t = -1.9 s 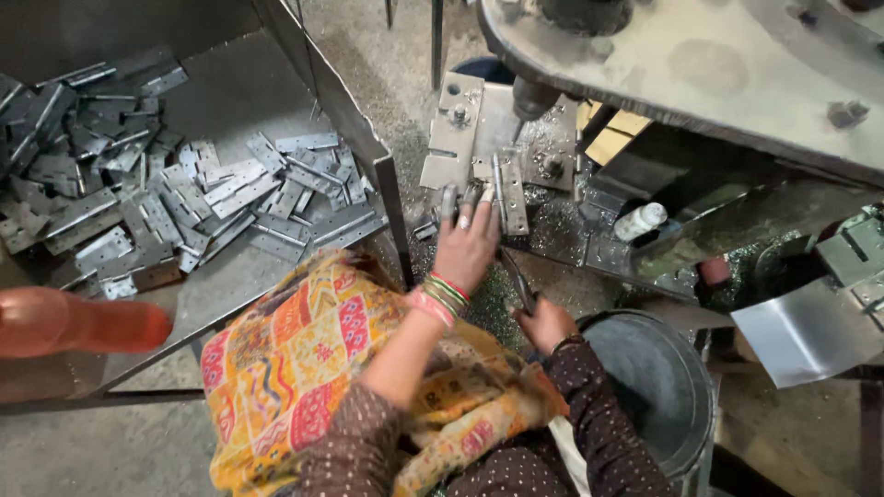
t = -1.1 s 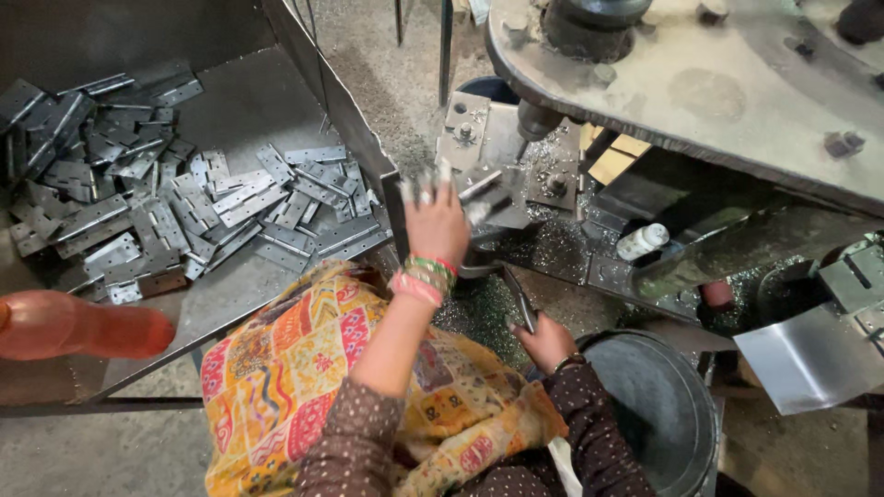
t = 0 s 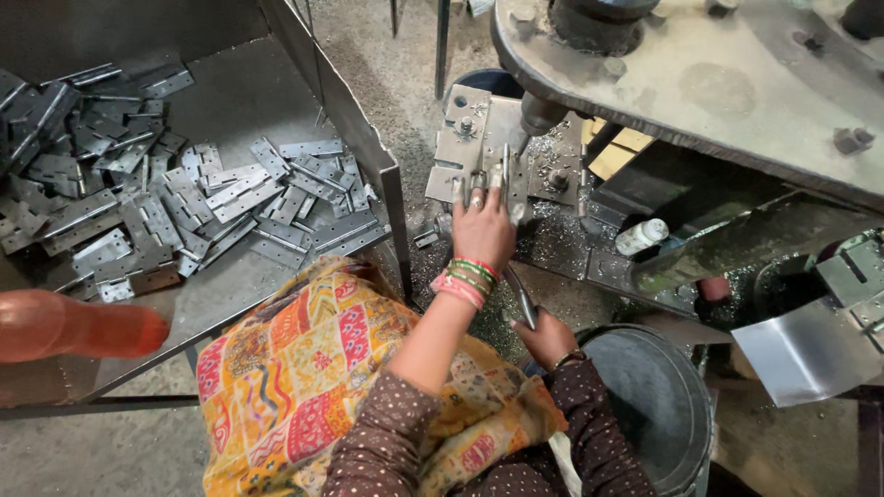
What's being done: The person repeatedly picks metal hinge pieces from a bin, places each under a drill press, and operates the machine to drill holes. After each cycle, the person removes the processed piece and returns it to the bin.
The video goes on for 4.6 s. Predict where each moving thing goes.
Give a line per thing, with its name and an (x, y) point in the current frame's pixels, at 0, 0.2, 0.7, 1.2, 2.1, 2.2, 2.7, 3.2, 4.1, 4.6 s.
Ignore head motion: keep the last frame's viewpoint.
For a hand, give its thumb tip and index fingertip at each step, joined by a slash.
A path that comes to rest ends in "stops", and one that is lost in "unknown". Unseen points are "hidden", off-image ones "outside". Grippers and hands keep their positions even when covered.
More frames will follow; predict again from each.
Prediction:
steel butt hinge: (503, 179) (505, 181) (501, 172) (502, 161) (510, 125) stops
steel butt hinge: (316, 178) (316, 178) (316, 178) (316, 178) (316, 178) (316, 178) (316, 178) (330, 182) (483, 178) (489, 196)
metal drill press lever: (521, 298) (520, 298) (523, 300) (515, 309) (510, 311) (509, 309) (551, 306) (575, 327) (522, 295) (517, 292)
left hand: (502, 218)/(497, 204) (502, 211)/(497, 197) (491, 210)/(491, 195) (496, 201)/(493, 200) (499, 170)/(498, 168) (503, 168)/(501, 171) (359, 207)/(332, 182) (370, 209)/(354, 184) (480, 233)/(492, 200) (481, 223)/(490, 197)
right hand: (513, 323)/(531, 323) (510, 322)/(528, 322) (512, 323)/(533, 323) (507, 324)/(527, 317) (506, 329)/(523, 321) (503, 323)/(522, 310) (546, 334)/(571, 337) (564, 352)/(583, 364) (517, 320)/(536, 321) (511, 317)/(531, 319)

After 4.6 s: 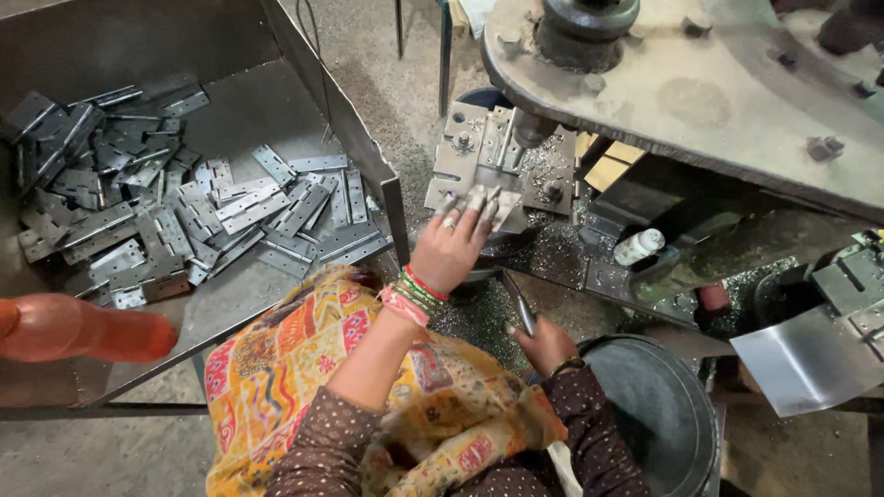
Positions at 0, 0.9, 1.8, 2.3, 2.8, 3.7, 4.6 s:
steel butt hinge: (504, 141) (504, 141) (504, 141) (506, 125) (507, 112) hidden hidden
steel butt hinge: (486, 207) (498, 213) (499, 192) (502, 190) (502, 166) (505, 153) (505, 176)
left hand: (481, 234)/(488, 209) (492, 265)/(496, 218) (498, 221)/(494, 210) (500, 223)/(494, 218) (499, 206)/(496, 204) (502, 198)/(498, 195) (499, 218)/(497, 213)
right hand: (513, 329)/(533, 331) (515, 328)/(539, 330) (508, 334)/(523, 327) (502, 331)/(523, 312) (510, 330)/(528, 325) (505, 335)/(518, 325) (518, 333)/(542, 334)

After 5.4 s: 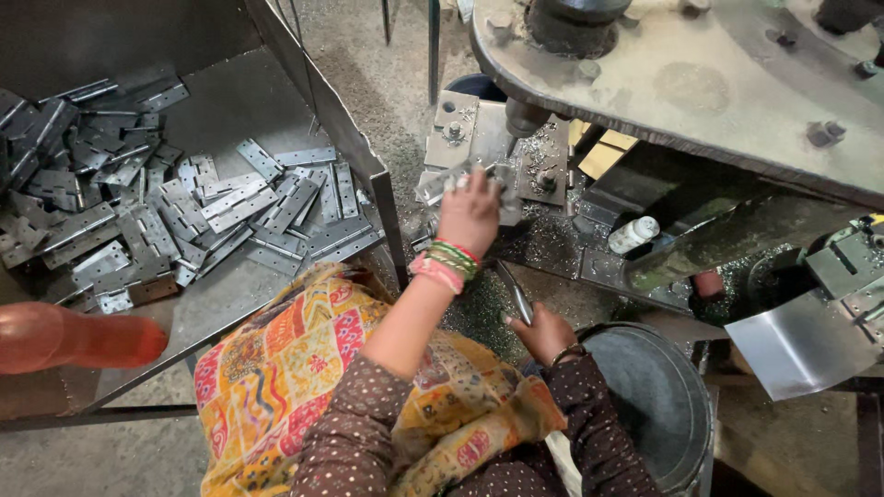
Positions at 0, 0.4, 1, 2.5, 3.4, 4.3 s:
steel butt hinge: (467, 185) (493, 200) (494, 187) (492, 163) (500, 146) (497, 133)
left hand: (487, 195)/(488, 180) (496, 233)/(486, 207) (491, 206)/(487, 197) (490, 192)/(486, 181) (497, 187)/(496, 180) (491, 171)/(489, 172)

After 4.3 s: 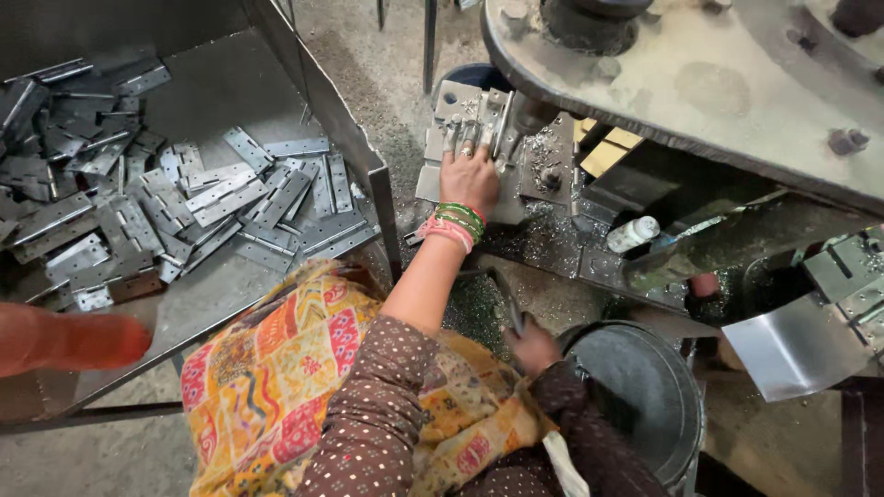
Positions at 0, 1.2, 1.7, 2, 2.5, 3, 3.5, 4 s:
steel butt hinge: (497, 126) (495, 119) (495, 119) (495, 119) (495, 119) (495, 119) (495, 119) (496, 93)
steel butt hinge: (282, 197) (282, 197) (286, 199) (277, 202) (459, 204) (489, 181) (488, 178) (490, 150)
metal drill press lever: (510, 305) (547, 296) (568, 304) (556, 296) (517, 291) (510, 290) (498, 304) (504, 301)
left hand: (489, 165)/(487, 165) (338, 194)/(316, 174) (282, 217)/(282, 189) (260, 220)/(229, 209) (436, 229)/(431, 204) (484, 218)/(479, 212) (481, 212)/(475, 210) (486, 194)/(480, 186)
right hand: (502, 325)/(519, 319) (542, 327)/(568, 333) (562, 335)/(580, 345) (550, 325)/(566, 331) (511, 317)/(528, 317) (500, 316)/(524, 319) (492, 319)/(506, 315) (496, 318)/(513, 311)

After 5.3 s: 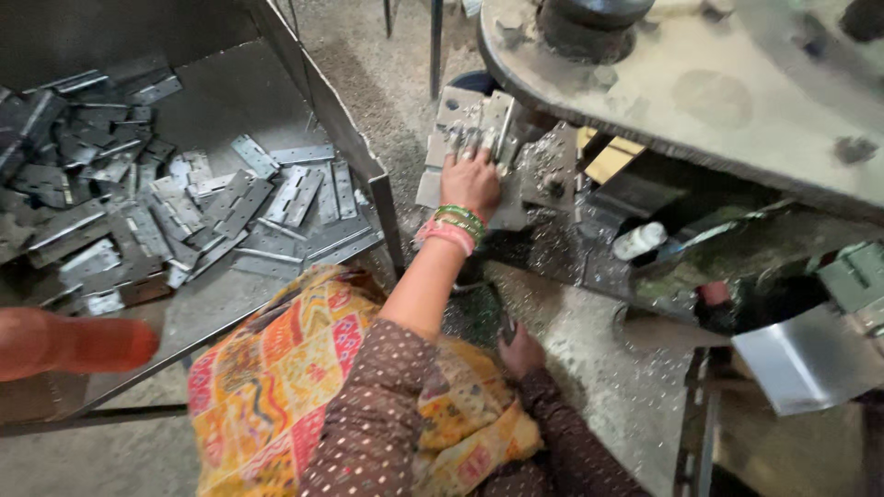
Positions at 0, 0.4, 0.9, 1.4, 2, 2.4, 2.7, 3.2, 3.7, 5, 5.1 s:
steel butt hinge: (497, 130) (495, 172) (501, 192) (464, 186) (496, 186) (493, 181) (497, 165) (499, 150) (501, 135) (498, 125) (498, 125)
steel butt hinge: (238, 203) (238, 203) (238, 203) (238, 203) (238, 203) (238, 203) (238, 203) (238, 203) (238, 203) (273, 206) (276, 205)
metal drill press lever: (503, 315) (515, 302) (512, 302) (512, 300) (512, 305) (510, 307) (504, 312) (512, 311) (518, 308) (585, 315) (579, 312)
left hand: (491, 174)/(490, 174) (490, 225)/(484, 223) (492, 217)/(487, 213) (469, 212)/(444, 178) (495, 224)/(487, 199) (485, 213)/(484, 189) (491, 198)/(487, 187) (498, 190)/(494, 183) (489, 188)/(489, 185) (270, 229)/(249, 217) (276, 227)/(261, 215)
right hand: (493, 328)/(510, 320) (509, 330)/(530, 332) (502, 326)/(522, 330) (504, 329)/(523, 334) (505, 325)/(523, 320) (503, 328)/(517, 316) (501, 330)/(516, 321) (512, 335)/(524, 328) (512, 336)/(528, 328) (578, 346)/(601, 358) (571, 342)/(597, 351)

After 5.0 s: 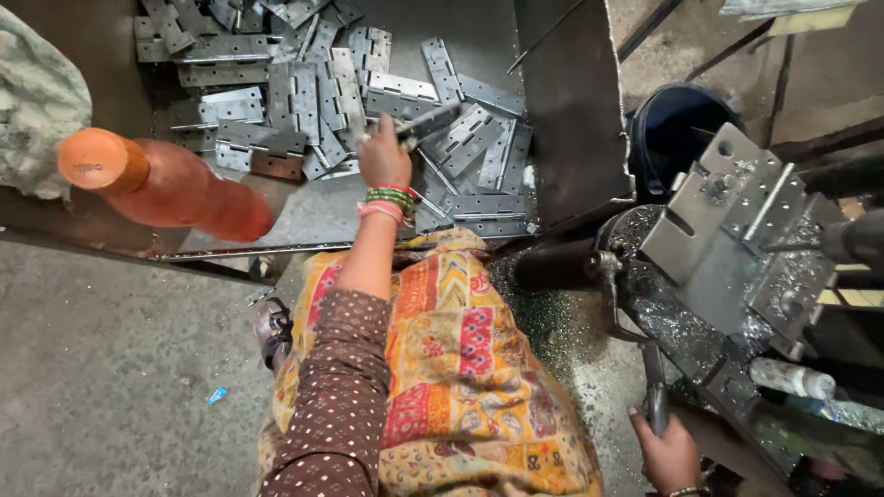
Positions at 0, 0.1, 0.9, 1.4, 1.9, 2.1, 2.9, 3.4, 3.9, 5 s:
steel butt hinge: (767, 203) (767, 203) (767, 203) (767, 203) (767, 203) (776, 180) hidden hidden hidden hidden
steel butt hinge: (425, 126) (431, 127) (671, 253) (704, 254) (708, 250) (700, 242) (734, 205) (743, 190) (721, 218) (650, 229)
metal drill press lever: (655, 388) (650, 381) (601, 339) (606, 338) (577, 338) (599, 339) (574, 341) (583, 345) (596, 342) (594, 335)
left hand: (401, 142)/(389, 119) (409, 144)/(403, 124) (611, 274)/(645, 247) (647, 269)/(651, 246) (646, 268)/(651, 244) (636, 262)/(642, 246) (668, 237)/(665, 229) (671, 213)/(669, 206) (656, 249)/(646, 242) (609, 231)/(618, 204)
right hand: (632, 413)/(646, 433) (627, 405)/(645, 426) (585, 363)/(601, 368) (585, 360)/(603, 372) (563, 349)/(577, 352) (576, 361)/(591, 367) (563, 354)/(587, 349) (568, 363)/(580, 366) (577, 366)/(589, 377) (573, 357)/(586, 370)

